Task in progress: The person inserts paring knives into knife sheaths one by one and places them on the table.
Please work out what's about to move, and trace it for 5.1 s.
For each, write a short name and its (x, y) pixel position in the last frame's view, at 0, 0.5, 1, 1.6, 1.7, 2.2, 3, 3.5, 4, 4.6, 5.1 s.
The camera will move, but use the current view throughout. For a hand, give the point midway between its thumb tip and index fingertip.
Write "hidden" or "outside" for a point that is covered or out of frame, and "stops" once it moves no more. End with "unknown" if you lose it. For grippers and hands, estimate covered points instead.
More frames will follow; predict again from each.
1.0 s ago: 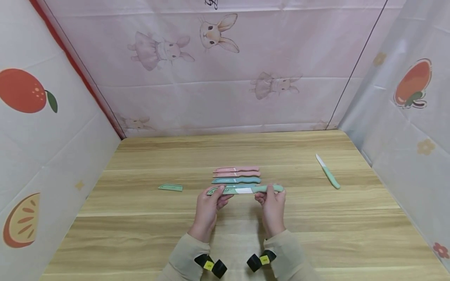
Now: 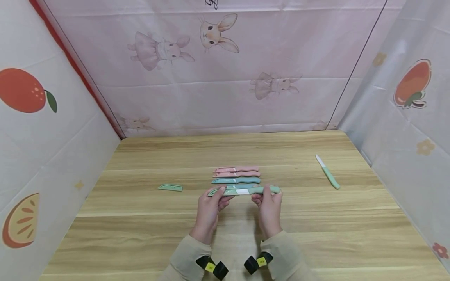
green paring knife: (252, 190) (252, 191) (251, 191) (251, 191) (251, 191) (249, 192) (245, 185) (243, 186) (240, 194) stops
left hand: (222, 185) (223, 186) (223, 186) (225, 187) (225, 187) (227, 187) (213, 185) (212, 191) (212, 200) (211, 199) (172, 181)
right hand: (265, 185) (264, 185) (262, 186) (262, 186) (262, 186) (261, 187) (267, 182) (260, 190) (255, 198) (257, 199) (274, 191)

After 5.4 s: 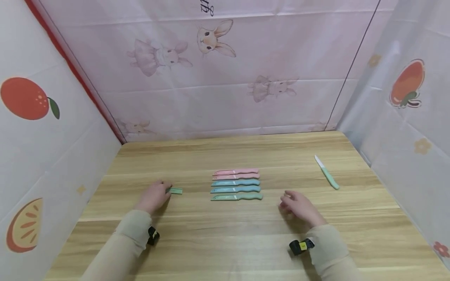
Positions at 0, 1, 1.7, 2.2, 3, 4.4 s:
green paring knife: (326, 172) (325, 171) (326, 174) (322, 165) (288, 180) (265, 186)
green knife sheath: (172, 190) (181, 187) (190, 191) (199, 192) (216, 190) (225, 192)
left hand: (169, 189) (182, 189) (189, 190) (198, 189) (215, 185) (226, 189)
right hand: (281, 194) (323, 181) (324, 181) (323, 164) (300, 175) (277, 178)

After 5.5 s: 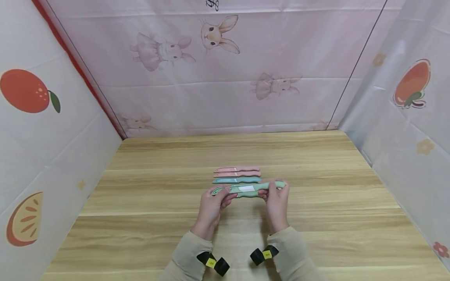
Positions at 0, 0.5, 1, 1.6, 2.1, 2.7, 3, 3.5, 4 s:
green paring knife: (259, 187) (257, 188) (256, 188) (255, 189) (254, 189) (251, 190) (249, 190) (247, 191) (249, 187)
right hand: (270, 181) (268, 181) (268, 182) (267, 182) (265, 184) (263, 184) (262, 185) (261, 186) (255, 186)

